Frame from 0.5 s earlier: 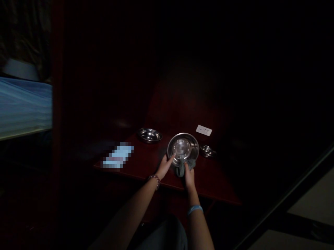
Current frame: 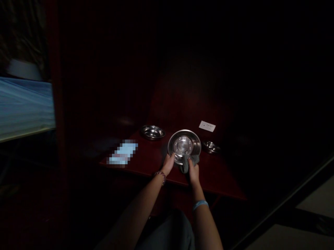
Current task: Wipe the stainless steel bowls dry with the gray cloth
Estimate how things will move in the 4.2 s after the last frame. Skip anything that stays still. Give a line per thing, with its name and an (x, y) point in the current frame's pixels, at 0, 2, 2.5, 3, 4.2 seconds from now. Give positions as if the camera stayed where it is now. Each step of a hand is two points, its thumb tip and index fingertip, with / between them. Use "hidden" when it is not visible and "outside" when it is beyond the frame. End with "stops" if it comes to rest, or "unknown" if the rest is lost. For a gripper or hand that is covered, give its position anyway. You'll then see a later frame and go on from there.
left hand: (176, 152)/(176, 149) (184, 159)/(184, 155) (177, 150)/(177, 150) (177, 149)/(178, 152) (183, 153)/(183, 151)

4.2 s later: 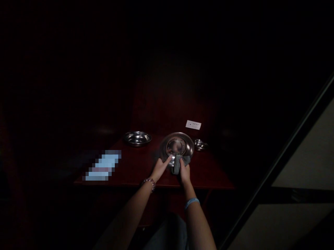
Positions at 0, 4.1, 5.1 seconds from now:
left hand: (172, 156)/(172, 154) (169, 157)/(167, 155) (163, 152)/(167, 154)

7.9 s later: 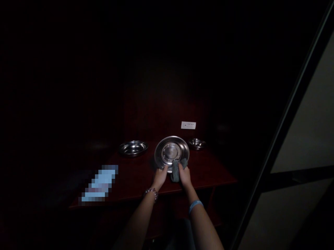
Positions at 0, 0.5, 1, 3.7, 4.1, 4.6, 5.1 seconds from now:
left hand: (167, 164)/(168, 162) (167, 163)/(168, 162) (166, 162)/(168, 162) (172, 164)/(173, 163) (172, 164)/(174, 165) (161, 159)/(164, 160) (170, 164)/(169, 161)

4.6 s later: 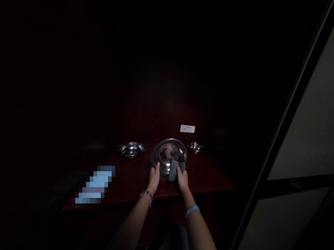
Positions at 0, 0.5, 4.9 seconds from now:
large stainless steel bowl: (170, 156) (170, 155) (169, 164)
gray cloth: (175, 169) (175, 171) (165, 163)
left hand: (159, 163)/(162, 163) (168, 168)/(168, 165) (152, 162)/(158, 163)
right hand: (177, 165)/(175, 166) (177, 165)/(174, 166) (166, 166)/(163, 164)

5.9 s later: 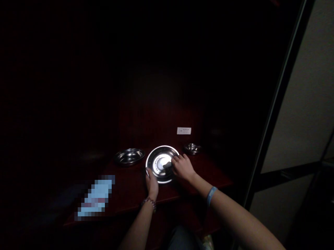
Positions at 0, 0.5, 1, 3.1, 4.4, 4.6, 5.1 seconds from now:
gray cloth: (169, 167) (163, 165) (165, 170) (182, 166) (196, 173) stops
right hand: (172, 168)/(172, 164) (167, 168)/(163, 165) (165, 174)/(163, 174) (184, 165)/(179, 164) (168, 178)/(167, 167) (169, 176)/(170, 166) (174, 177)/(173, 166)

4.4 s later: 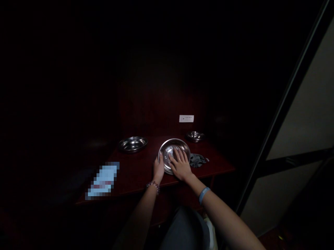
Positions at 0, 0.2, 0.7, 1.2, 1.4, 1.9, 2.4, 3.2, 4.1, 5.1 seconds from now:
gray cloth: (198, 160) (198, 160) (198, 160) (198, 160) (198, 160) (199, 161) (191, 148) (196, 159) (198, 164) (178, 150)
right hand: (170, 164)/(169, 154) (171, 163)/(172, 153) (176, 163)/(175, 153) (194, 163)/(197, 152) (193, 165)/(192, 156) (199, 165)/(196, 160) (197, 138)/(197, 139) (197, 149)/(195, 150) (198, 166)/(195, 160) (184, 160)/(177, 145)

